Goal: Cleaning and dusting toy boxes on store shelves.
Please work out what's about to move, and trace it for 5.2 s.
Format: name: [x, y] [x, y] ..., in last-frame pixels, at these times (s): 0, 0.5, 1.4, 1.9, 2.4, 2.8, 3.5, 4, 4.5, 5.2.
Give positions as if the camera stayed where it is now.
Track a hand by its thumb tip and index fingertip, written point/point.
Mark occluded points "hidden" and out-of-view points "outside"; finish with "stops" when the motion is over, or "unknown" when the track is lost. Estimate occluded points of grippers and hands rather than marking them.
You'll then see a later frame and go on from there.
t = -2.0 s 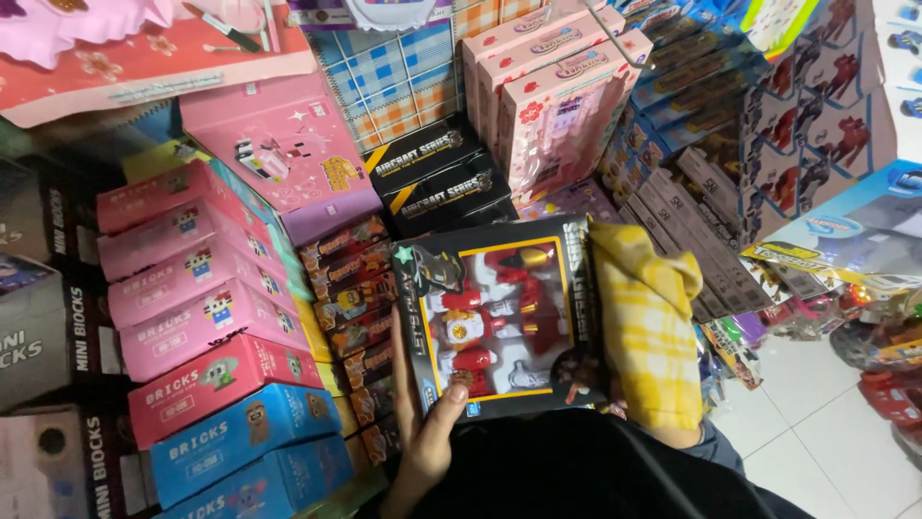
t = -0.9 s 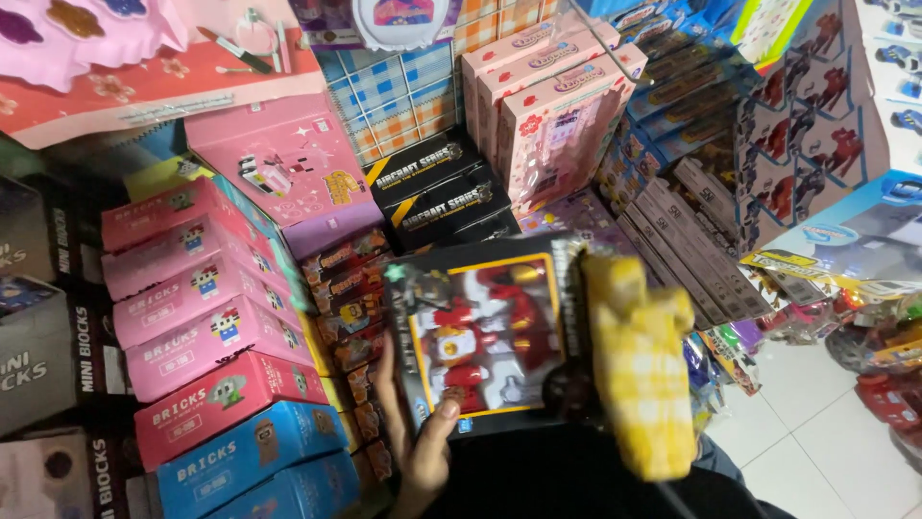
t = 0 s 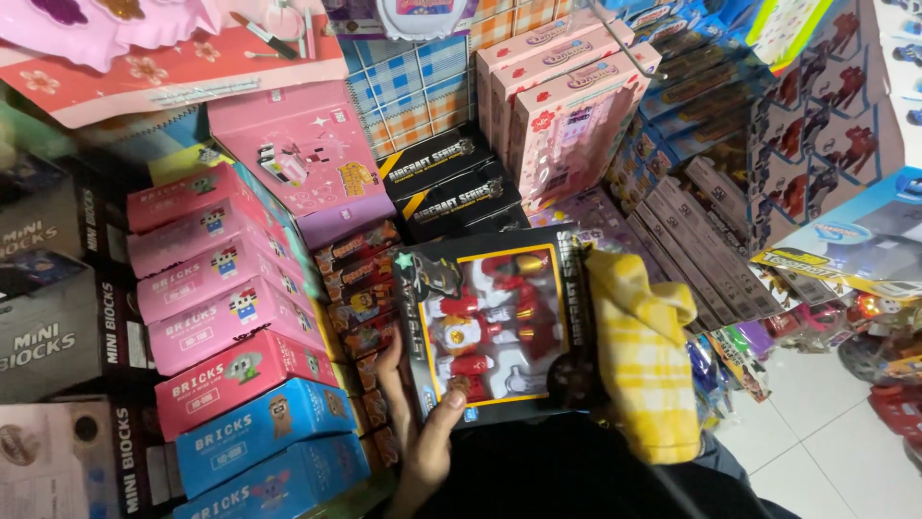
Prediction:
black Aircraft Series robot toy box: [497, 327] [509, 339] [490, 350] [522, 373] [487, 357] [510, 365] [481, 356] [486, 377] [481, 426] [496, 504]
yellow plaid cloth: [644, 350] [658, 322] [648, 342] [669, 298] [654, 357] [656, 288] [641, 351] [626, 296] [637, 331] [616, 323]
left hand: [448, 393]/[397, 328] [462, 405]/[428, 328] [446, 426]/[401, 349] [457, 437]/[420, 357] [433, 432]/[390, 356] [454, 436]/[412, 359] [443, 436]/[392, 368] [451, 459]/[414, 413] outside/[401, 464] outside
right hand: [565, 282]/[568, 269] [566, 294]/[572, 278] [559, 321]/[569, 301] [564, 330]/[578, 308] [563, 336]/[579, 310] [568, 338]/[585, 310] [577, 343]/[592, 308] [578, 351]/[590, 312] [574, 374]/[578, 329] [577, 410]/[573, 360]

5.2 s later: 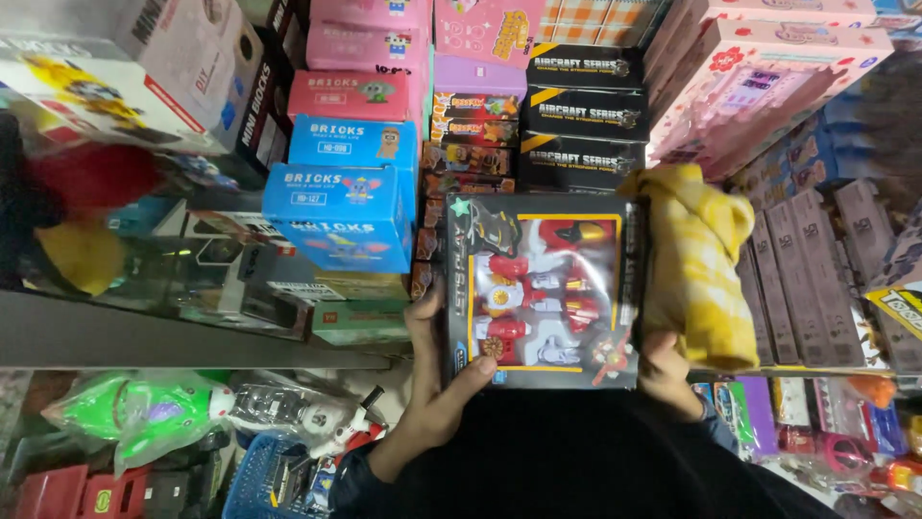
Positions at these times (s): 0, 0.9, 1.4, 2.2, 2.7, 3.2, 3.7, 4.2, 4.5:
black Aircraft Series robot toy box: [545, 293] [575, 400] [576, 406] [653, 514] [621, 504] outside outside [646, 514] [653, 518]
yellow plaid cloth: [696, 264] [718, 314] [722, 401] [832, 475] [762, 476] [786, 462] [811, 464] outside outside
left hand: [484, 357]/[438, 284] [504, 469]/[459, 391] [531, 499]/[445, 401] outside outside/[491, 451] outside/[545, 453] outside/[530, 465] outside/[513, 464] outside/[530, 468]
right hand: [611, 324]/[631, 283] [642, 379]/[653, 330] [673, 412]/[679, 357] [751, 484]/[743, 399] [781, 507]/[769, 412] [779, 515]/[765, 422] outside/[782, 425] outside/[808, 447] outside/[795, 446]

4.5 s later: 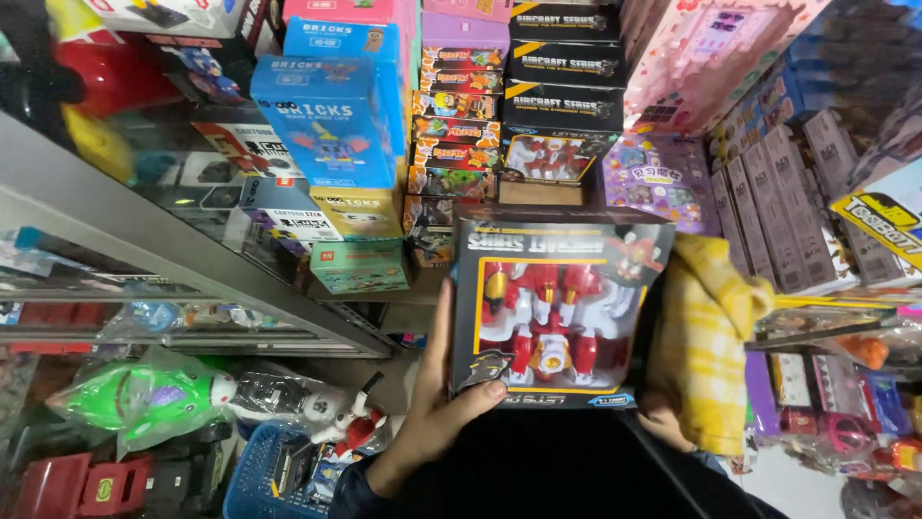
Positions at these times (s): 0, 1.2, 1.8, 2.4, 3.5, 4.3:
black Aircraft Series robot toy box: [556, 310] [552, 315] [519, 291] [555, 351] [541, 324] [522, 302]
yellow plaid cloth: [706, 339] [705, 275] [675, 304] [705, 306] [679, 329] [672, 378]
left hand: [500, 389]/[454, 285] [492, 387]/[435, 282] [485, 378]/[412, 284] [483, 429]/[469, 269] [482, 416]/[434, 332] [482, 404]/[433, 322]
right hand: [679, 364]/[701, 279] [636, 352]/[652, 292] [626, 374]/[641, 315] [691, 384]/[693, 281] [674, 314]/[662, 293] [683, 329]/[679, 303]

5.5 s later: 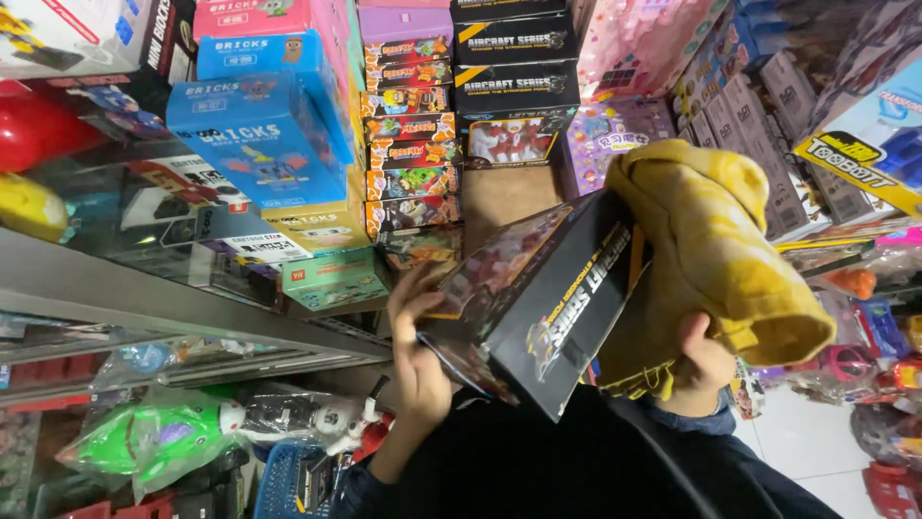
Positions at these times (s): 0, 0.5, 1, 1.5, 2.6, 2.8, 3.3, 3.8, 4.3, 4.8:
black Aircraft Series robot toy box: [536, 300] [500, 275] [462, 293] [471, 290] [474, 250] [448, 246] [475, 270] [442, 245] [431, 264] [427, 260]
yellow plaid cloth: [706, 259] [565, 310] [550, 302] [525, 269] [516, 356] [522, 299] [521, 244] [486, 292] [572, 264] [728, 195]
left hand: [405, 336]/[432, 291] [486, 370]/[442, 279] [450, 377]/[419, 286] [469, 384]/[430, 287] [425, 344]/[406, 276] [429, 341]/[407, 272] [461, 383]/[421, 292] [424, 359]/[409, 291] [415, 354]/[386, 290] [415, 352]/[363, 297]
right hand: [694, 288]/[703, 244] [523, 377]/[535, 291] [512, 375]/[516, 308] [496, 359]/[487, 303] [520, 411]/[488, 363] [512, 385]/[476, 337] [508, 328]/[463, 279] [523, 353]/[501, 293] [599, 292]/[603, 221] [721, 244]/[724, 213]

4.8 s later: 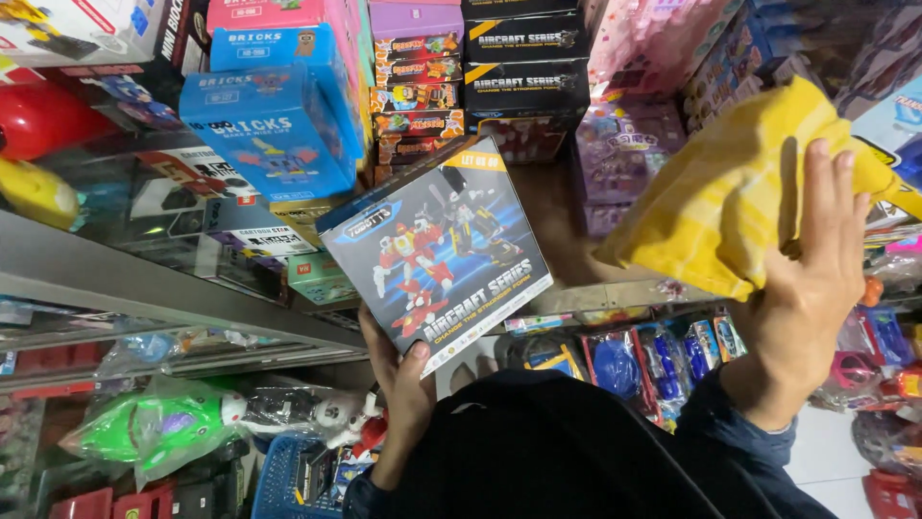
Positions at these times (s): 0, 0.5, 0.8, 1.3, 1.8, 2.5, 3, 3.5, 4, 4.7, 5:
black Aircraft Series robot toy box: [436, 255] [464, 262] [465, 263] [467, 267] [484, 293] [470, 255] [476, 253] [483, 286] [497, 286] [538, 288] [553, 299]
yellow plaid cloth: [742, 195] [567, 284] [555, 294] [554, 285] [543, 270] [584, 280] [583, 298] [598, 254] [599, 257] [620, 297] [678, 289]
left hand: [424, 346]/[372, 291] [457, 344]/[409, 281] [451, 348]/[407, 284] [462, 357]/[421, 281] [475, 368]/[432, 280] [439, 341]/[413, 268] [432, 336]/[408, 272] [463, 356]/[436, 270] [456, 360]/[417, 274] [524, 381]/[483, 253] [509, 338]/[465, 240]
right hand: [733, 244]/[737, 213] [539, 351]/[529, 316] [527, 380]/[518, 317] [554, 361]/[517, 315] [549, 330]/[498, 288] [566, 355]/[527, 321] [563, 368]/[556, 327] [562, 334]/[532, 286] [567, 334]/[550, 279] [583, 354]/[599, 277] [621, 348]/[640, 262]

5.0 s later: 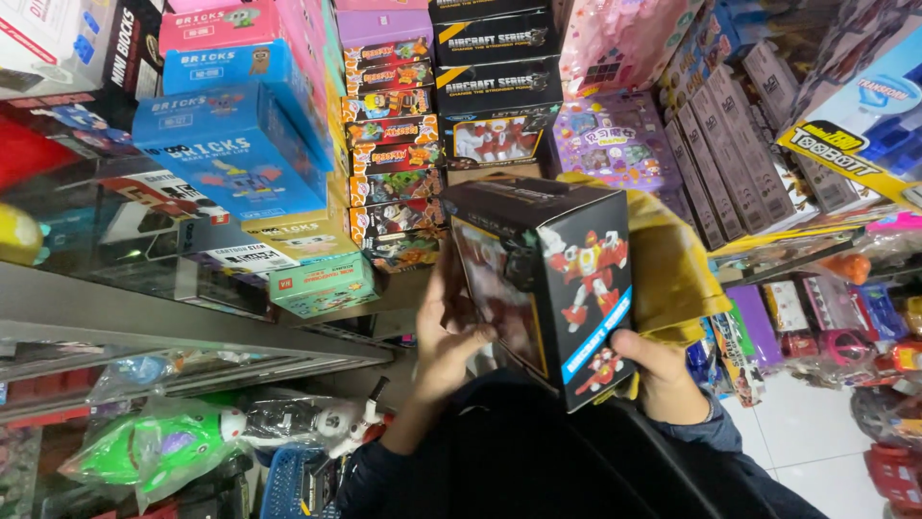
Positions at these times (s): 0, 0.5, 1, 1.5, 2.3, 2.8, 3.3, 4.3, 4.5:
black Aircraft Series robot toy box: [542, 291] [506, 273] [462, 273] [457, 268] [447, 259] [468, 272] [494, 304] [459, 262] [459, 272]
yellow plaid cloth: [666, 274] [623, 277] [570, 262] [505, 263] [557, 307] [591, 229] [519, 216] [548, 323] [561, 276]
left hand: [498, 333]/[449, 237] [474, 323]/[417, 264] [447, 337]/[403, 268] [464, 355]/[457, 306] [390, 319]/[352, 262] [422, 341]/[378, 269] [457, 336]/[438, 279] [411, 324]/[366, 258] [414, 332]/[372, 257]
right hand: [611, 337]/[628, 248] [606, 326]/[622, 267] [547, 321]/[535, 272] [496, 343]/[452, 285] [566, 375]/[545, 335] [574, 293]/[574, 227] [507, 306]/[467, 240] [561, 397]/[534, 350] [559, 338]/[534, 284]

